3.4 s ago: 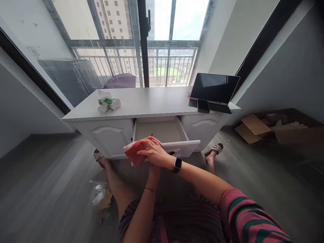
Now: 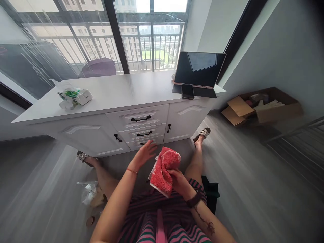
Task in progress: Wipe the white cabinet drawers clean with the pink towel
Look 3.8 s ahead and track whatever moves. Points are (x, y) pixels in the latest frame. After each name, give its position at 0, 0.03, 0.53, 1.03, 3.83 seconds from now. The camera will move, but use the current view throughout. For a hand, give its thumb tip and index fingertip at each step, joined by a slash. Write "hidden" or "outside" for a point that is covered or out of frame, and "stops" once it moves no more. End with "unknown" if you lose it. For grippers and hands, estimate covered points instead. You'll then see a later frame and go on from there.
pink towel: (165, 171) (165, 172) (150, 190) (152, 187) (158, 139)
white drawer with black handle: (144, 133) (144, 133) (144, 133) (144, 133) (146, 155)
left hand: (149, 139)/(153, 141) (150, 146)/(154, 147) (150, 200)/(147, 181) (153, 202)/(148, 182) (156, 144)/(158, 142)
right hand: (166, 171)/(164, 167) (166, 173)/(163, 168) (153, 191)/(150, 176) (157, 178)/(155, 173) (151, 160)/(147, 160)

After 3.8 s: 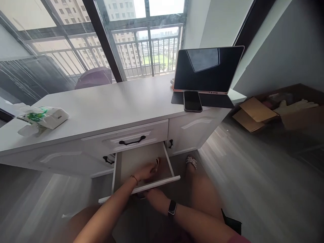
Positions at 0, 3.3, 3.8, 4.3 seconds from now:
pink towel: (157, 163) (128, 182) (104, 199) (153, 183)
left hand: (154, 172)/(156, 168) (121, 185)/(126, 183) (99, 212)/(103, 203) (158, 197)/(155, 183)
right hand: (149, 195)/(144, 194) (158, 198)/(154, 196) (173, 175)/(170, 173) (178, 171)/(175, 177)

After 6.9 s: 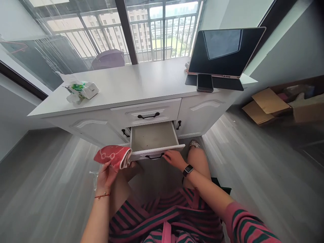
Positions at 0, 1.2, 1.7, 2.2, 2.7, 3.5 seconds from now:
pink towel: (114, 157) hidden (142, 165) (136, 191) (114, 171) (109, 178)
white drawer with black handle: (154, 152) (150, 127) (149, 131) stops
right hand: (164, 155)/(164, 155) (152, 135)/(151, 132) (173, 177)/(169, 173) (147, 203)/(145, 192) (189, 210)/(191, 199) (191, 188)/(193, 179)

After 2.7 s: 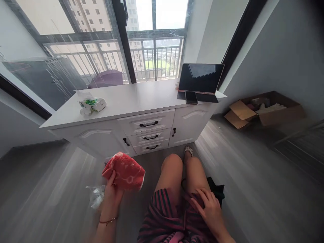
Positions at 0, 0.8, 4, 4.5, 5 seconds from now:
pink towel: (125, 171) (119, 178) (130, 174) (156, 118) (168, 135)
white drawer with black handle: (148, 122) (148, 122) (151, 147) (155, 146) (155, 148)
left hand: (116, 170)/(117, 164) (111, 178)/(112, 172) (122, 157)/(129, 159) (164, 122)/(161, 123) (166, 141)/(172, 139)
right hand: (191, 199)/(191, 190) (191, 181)/(191, 174) (152, 155)/(153, 153) (151, 155)/(153, 153) (154, 154)/(155, 154)

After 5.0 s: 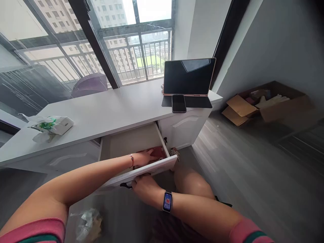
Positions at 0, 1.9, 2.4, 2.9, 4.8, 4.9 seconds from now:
pink towel: (154, 154) (142, 160) (133, 146) (126, 136) hidden outside
white drawer with black handle: (137, 177) (134, 177) (136, 176) (135, 176) (130, 182) (130, 181)
left hand: (151, 164)/(159, 158) (137, 171)/(143, 171) unknown
right hand: (134, 188)/(136, 186) (135, 189)/(136, 185) (136, 189)/(136, 186) (137, 188)/(135, 186) (171, 154)/(170, 154) (172, 151)/(171, 153)

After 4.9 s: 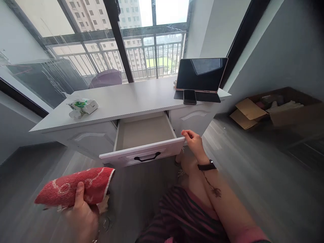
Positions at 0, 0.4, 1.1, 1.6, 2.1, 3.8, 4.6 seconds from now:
pink towel: (76, 188) (118, 158) (171, 150) (141, 162) (120, 156) (125, 183) (140, 181)
white drawer with black handle: (146, 152) (145, 151) (145, 150) (144, 149) (144, 148) (144, 148) (142, 125)
left hand: (96, 188)/(78, 176) (128, 158)/(112, 158) (175, 158)/(180, 155) (144, 168)/(151, 165) (131, 160)/(125, 151) (122, 179)/(121, 176) (138, 176)/(135, 174)
right hand: (183, 131)/(181, 135) (180, 134)/(182, 143) (188, 130)/(179, 136) (185, 131)/(178, 138) (184, 131)/(178, 137) (147, 156)/(145, 153) (144, 127)/(143, 126)

